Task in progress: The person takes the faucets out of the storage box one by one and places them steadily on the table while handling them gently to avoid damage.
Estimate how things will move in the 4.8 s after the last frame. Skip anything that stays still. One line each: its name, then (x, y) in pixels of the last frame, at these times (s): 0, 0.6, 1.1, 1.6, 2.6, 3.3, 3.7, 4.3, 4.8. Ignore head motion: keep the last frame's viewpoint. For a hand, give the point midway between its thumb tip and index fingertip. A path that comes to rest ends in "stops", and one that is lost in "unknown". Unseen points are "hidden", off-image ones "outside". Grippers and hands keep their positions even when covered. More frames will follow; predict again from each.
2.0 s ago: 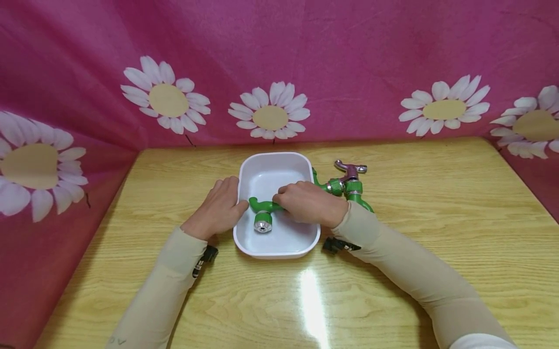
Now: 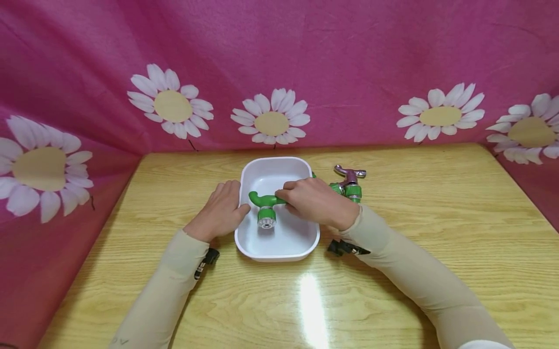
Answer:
green faucet with chrome cap: (266, 206) (268, 203) (273, 205) (281, 203) (294, 201) (303, 199) (311, 198) (318, 197) (322, 199)
right hand: (287, 203) (288, 200) (294, 199) (300, 197) (312, 197) (320, 195) (327, 195) (335, 194) (337, 195)

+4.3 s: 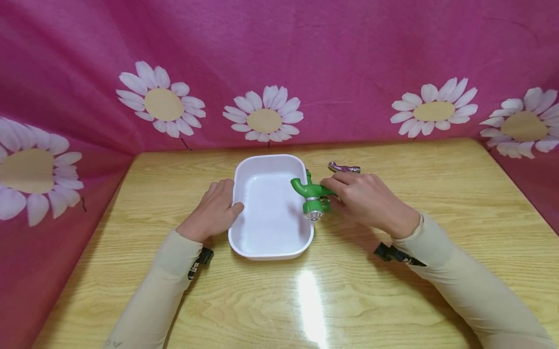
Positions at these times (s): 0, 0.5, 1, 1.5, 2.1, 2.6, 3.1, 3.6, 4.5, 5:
green faucet with chrome cap: (312, 195) (315, 196) (315, 199) (318, 199) (322, 198) (325, 201) (328, 200) (329, 203) (329, 211) (328, 213)
right hand: (328, 192) (330, 192) (329, 195) (332, 195) (337, 197) (340, 197) (344, 197) (345, 199) (344, 207) (342, 210)

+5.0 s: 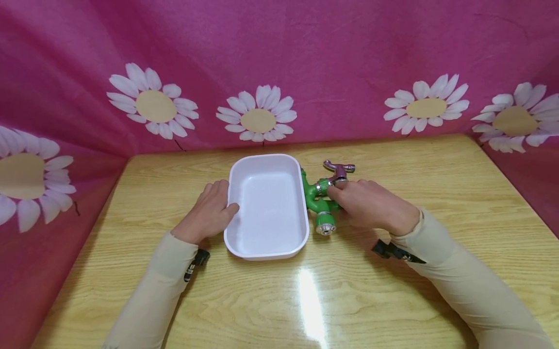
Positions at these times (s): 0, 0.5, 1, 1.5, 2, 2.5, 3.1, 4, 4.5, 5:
green faucet with chrome cap: (323, 211) (322, 213) (321, 215) (321, 215) (322, 217) (320, 219) (319, 221) (319, 224) (319, 224) hidden

